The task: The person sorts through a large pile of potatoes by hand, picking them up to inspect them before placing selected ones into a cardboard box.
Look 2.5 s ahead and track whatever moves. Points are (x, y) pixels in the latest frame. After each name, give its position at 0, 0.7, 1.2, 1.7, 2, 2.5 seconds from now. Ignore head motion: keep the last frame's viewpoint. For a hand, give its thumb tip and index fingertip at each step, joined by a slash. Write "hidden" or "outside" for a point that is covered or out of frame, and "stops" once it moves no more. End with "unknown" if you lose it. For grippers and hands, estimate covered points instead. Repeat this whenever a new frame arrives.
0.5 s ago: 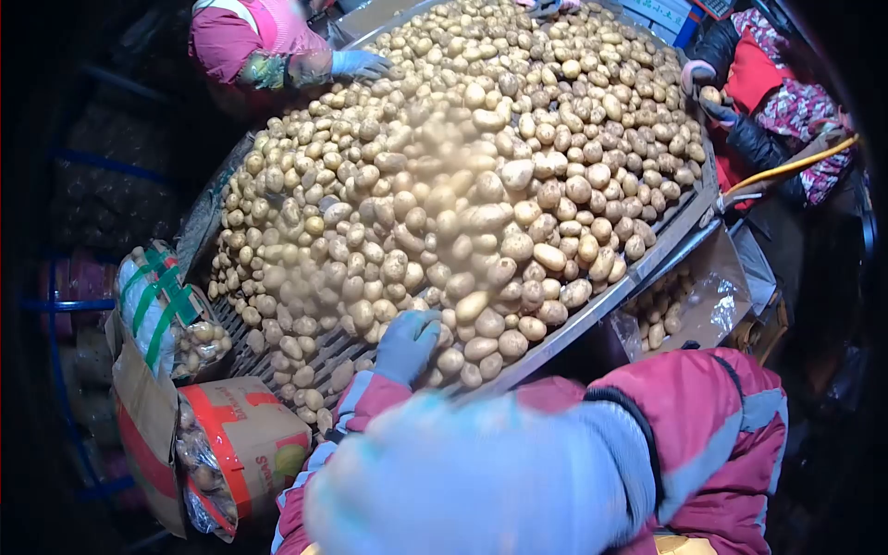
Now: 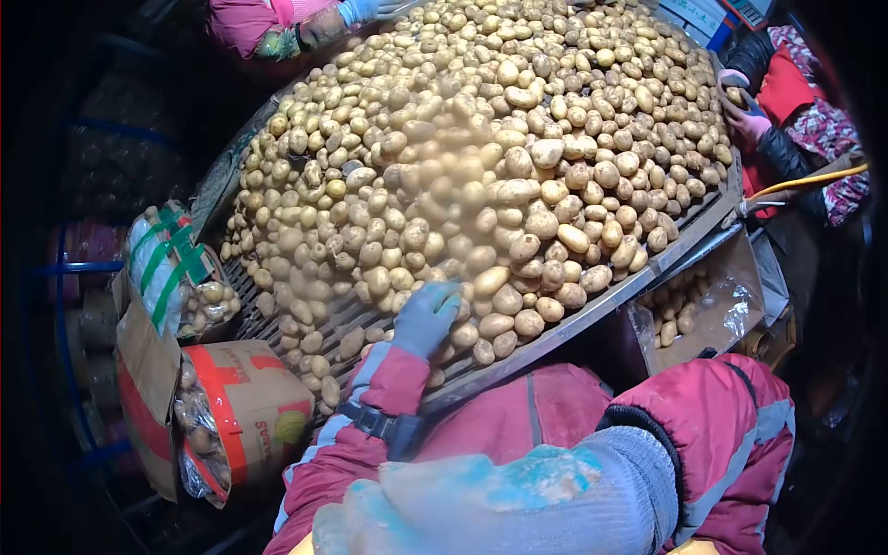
large pale potato: (547, 153) (547, 153) (547, 153) (585, 87) (592, 68) (592, 68)
left hand: (456, 301)/(457, 289) (502, 257)/(476, 204) (535, 204)/(507, 144) (556, 111)/(539, 100) (420, 100)/(400, 80) (476, 161)/(464, 120)
right hand: outside/(458, 545) (441, 359)/(430, 331) (561, 205)/(543, 191) (572, 130)/(567, 122) (635, 113)/(622, 112) (555, 136)/(562, 121)

